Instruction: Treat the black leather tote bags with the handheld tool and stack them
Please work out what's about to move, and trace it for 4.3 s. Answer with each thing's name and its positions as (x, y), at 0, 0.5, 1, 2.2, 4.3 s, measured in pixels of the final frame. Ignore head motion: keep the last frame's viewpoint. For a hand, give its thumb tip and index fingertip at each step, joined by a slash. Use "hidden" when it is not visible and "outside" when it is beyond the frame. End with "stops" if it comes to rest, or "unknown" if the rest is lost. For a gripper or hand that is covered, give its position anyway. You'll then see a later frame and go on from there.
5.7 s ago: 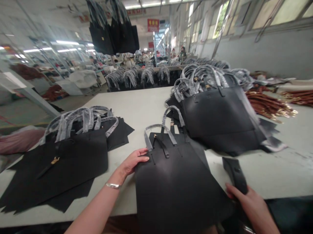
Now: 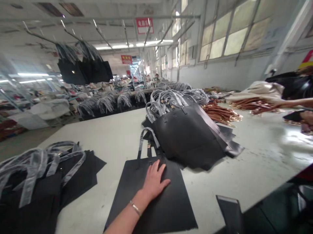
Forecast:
black handheld nozzle with hose: hidden hidden (180, 196) (199, 194) (132, 191)
black leather tote panel with gold clasp: (151, 196) (148, 226) (141, 229) (141, 229) outside
left hand: (170, 181)/(169, 170) (173, 226)/(171, 203) (177, 230)/(172, 205) (175, 229)/(170, 205) outside/(173, 233)

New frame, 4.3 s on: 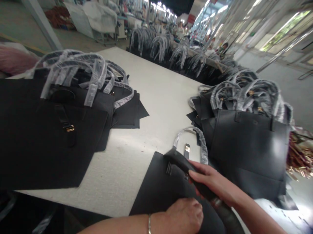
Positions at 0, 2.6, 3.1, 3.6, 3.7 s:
black handheld nozzle with hose: (188, 169) hidden hidden (247, 222) (234, 220)
black leather tote panel with gold clasp: (169, 195) hidden hidden (203, 230) (199, 231)

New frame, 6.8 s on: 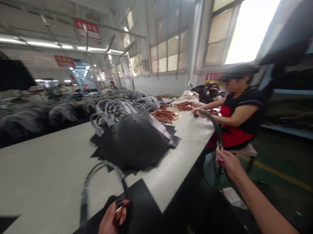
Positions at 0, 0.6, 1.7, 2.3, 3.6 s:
small metal thread snips: (219, 153) (124, 206) (121, 205) stops
right hand: (216, 151)/(216, 156) (126, 210)/(124, 206) (119, 211)/(119, 211) stops

